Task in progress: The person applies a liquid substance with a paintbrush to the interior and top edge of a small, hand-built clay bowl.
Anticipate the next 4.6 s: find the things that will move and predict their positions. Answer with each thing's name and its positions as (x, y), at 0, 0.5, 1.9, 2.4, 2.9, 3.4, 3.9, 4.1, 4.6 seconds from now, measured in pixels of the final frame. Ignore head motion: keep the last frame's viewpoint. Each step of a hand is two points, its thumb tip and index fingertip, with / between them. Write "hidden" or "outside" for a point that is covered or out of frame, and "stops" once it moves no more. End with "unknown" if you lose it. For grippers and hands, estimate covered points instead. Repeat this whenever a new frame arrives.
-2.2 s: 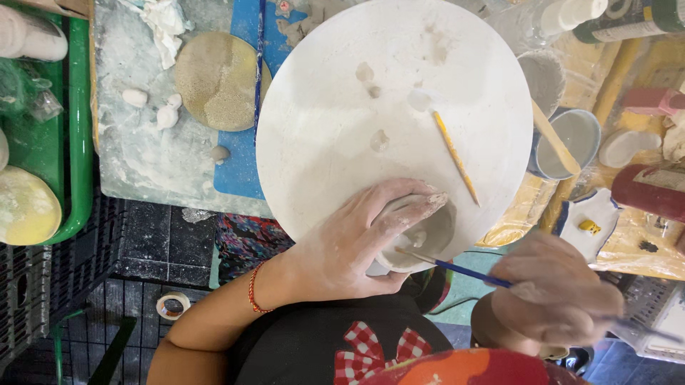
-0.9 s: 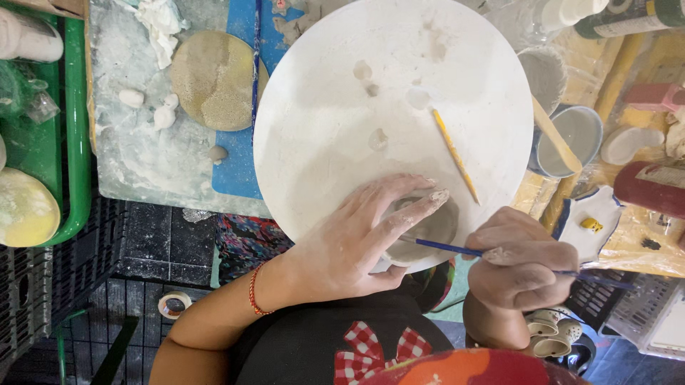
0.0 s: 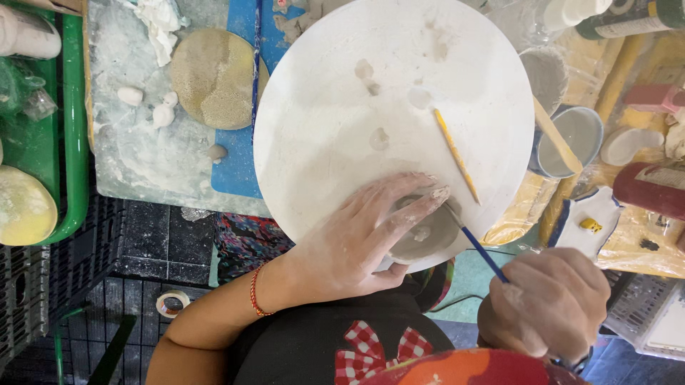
blue-handled paintbrush: (512, 289) (518, 261) (509, 265) (571, 276) (532, 294) (519, 301) (656, 303) (649, 216) (660, 251)
left hand: (405, 271)/(439, 193) (404, 269)/(440, 194) (405, 272)/(443, 197) (413, 268)/(442, 195) (426, 265)/(445, 193) (421, 263)/(444, 197) (410, 273)/(438, 204) (413, 271)/(431, 196) (415, 266)/(426, 184)
right hand: (484, 276)/(515, 286) (549, 278)/(519, 245) (497, 270)/(490, 242) (650, 327)/(599, 277) (562, 318)/(552, 276) (529, 314)/(525, 278) (670, 342)/(645, 300) (680, 249)/(662, 225) outside

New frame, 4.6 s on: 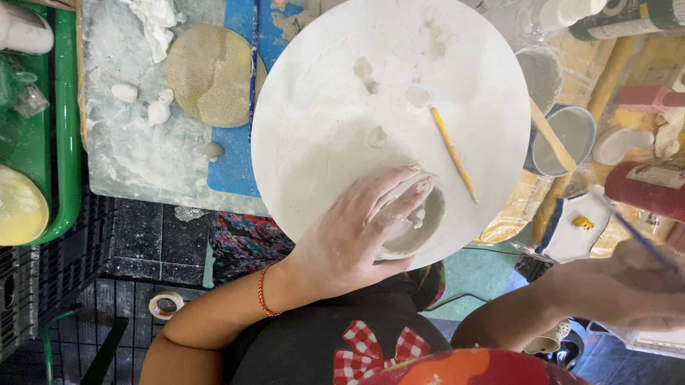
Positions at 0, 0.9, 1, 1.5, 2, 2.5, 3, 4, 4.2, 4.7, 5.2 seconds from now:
blue-handled paintbrush: (648, 246) (521, 286) (527, 298) (509, 268) (509, 308) (498, 286) (501, 310) (482, 299) (485, 300) (494, 301) (542, 269)
right hand: outside/(678, 275) (567, 323)/(550, 285) (572, 335)/(556, 291) (555, 291)/(529, 258) (545, 355)/(535, 305) (537, 315)/(548, 268) (527, 329)/(530, 299) (526, 331)/(512, 288) (523, 337)/(519, 302) (482, 289)/(496, 294) (569, 286)/(559, 248)

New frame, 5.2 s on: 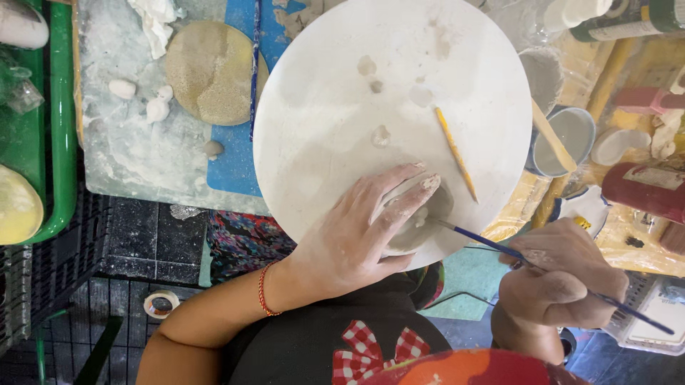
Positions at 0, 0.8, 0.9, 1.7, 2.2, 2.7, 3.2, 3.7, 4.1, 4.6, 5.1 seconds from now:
blue-handled paintbrush: (546, 269) (521, 277) (523, 277) (552, 209) (553, 211) (548, 236) (554, 227) (491, 299) (536, 256) (498, 300) (537, 252)
right hand: (574, 287)/(562, 248) (489, 259)/(520, 267) (499, 278)/(524, 277) (596, 219)/(569, 194) (597, 216)/(564, 199) (598, 252)/(572, 225) (600, 234)/(574, 208) (484, 280)/(502, 279) (534, 270)/(541, 254) (486, 278)/(501, 285) (555, 256)/(556, 241)

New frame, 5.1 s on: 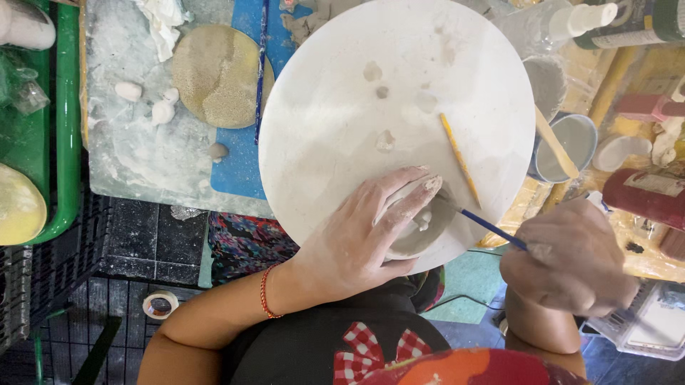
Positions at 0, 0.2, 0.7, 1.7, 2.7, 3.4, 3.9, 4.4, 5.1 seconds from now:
blue-handled paintbrush: (541, 257) (516, 291) (539, 256) (496, 289) (640, 213) (561, 271) (522, 247) (503, 284) (501, 278)
left hand: (416, 268)/(431, 179) (415, 265)/(430, 179) (415, 268)/(430, 181) (430, 270)/(421, 177) (422, 273)/(421, 189) (425, 270)/(437, 182) (419, 268)/(433, 180) stops
right hand: (558, 261)/(559, 247) (492, 262)/(553, 288) (576, 267)/(554, 240) (469, 268)/(502, 289) (658, 222)/(640, 206) (633, 301)/(633, 274) (552, 264)/(527, 232) (543, 298)/(532, 257) (549, 313)/(528, 275)

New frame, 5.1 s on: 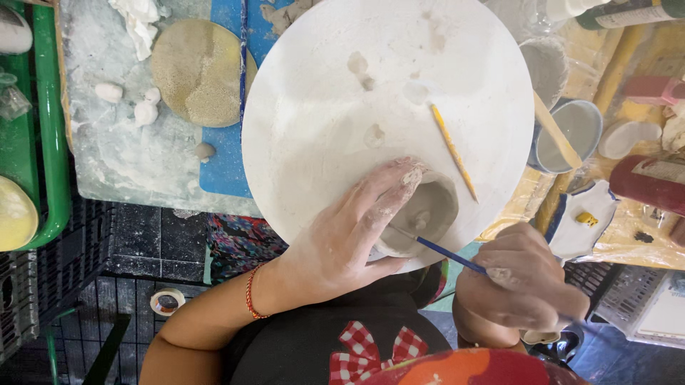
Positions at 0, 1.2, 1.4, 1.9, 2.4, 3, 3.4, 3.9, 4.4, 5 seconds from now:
blue-handled paintbrush: (498, 277) (469, 311) (506, 281) (490, 320) (492, 280) (470, 303) (470, 308) (507, 294) (511, 276) (504, 289)
left hand: (415, 266)/(415, 178) (417, 265)/(412, 178) (417, 265)/(412, 178) (418, 267)/(414, 176) (418, 265)/(410, 179) (405, 267)/(425, 195) (411, 271)/(431, 209) (409, 266)/(428, 204) (411, 259)/(415, 199) (424, 260)/(413, 181)
right hand: (548, 314)/(526, 273) (458, 276)/(484, 288) (462, 246)/(494, 259) (472, 289)/(494, 298) (471, 274)/(472, 275) (448, 317)/(464, 306) (454, 283)/(466, 298) (533, 309)/(527, 288) (544, 299)/(568, 269) (559, 338)/(536, 288)

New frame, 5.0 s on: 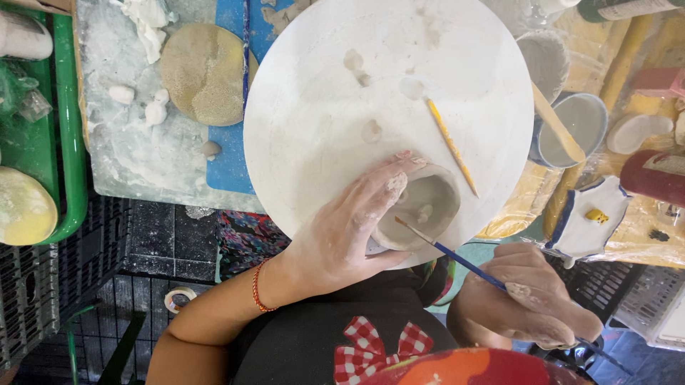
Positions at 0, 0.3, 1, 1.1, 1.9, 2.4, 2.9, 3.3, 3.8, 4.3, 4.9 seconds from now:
blue-handled paintbrush: (503, 287) (478, 293) (507, 295) (536, 280) (518, 239) (509, 277) (503, 281) (500, 286) (528, 274) (548, 226) (525, 263)
left hand: (421, 257)/(402, 177) (419, 261)/(399, 176) (417, 260)/(404, 175) (414, 260)/(404, 177) (407, 257)/(406, 176) stops
right hand: (558, 336)/(536, 286) (461, 280)/(509, 296) (507, 287)/(560, 302) (566, 289)/(588, 277) (578, 260)/(552, 235) (556, 310)/(553, 267) (544, 321)/(537, 279) (544, 322)/(538, 283) (594, 318)/(565, 275) (614, 237)/(567, 222) (565, 302)/(549, 258)

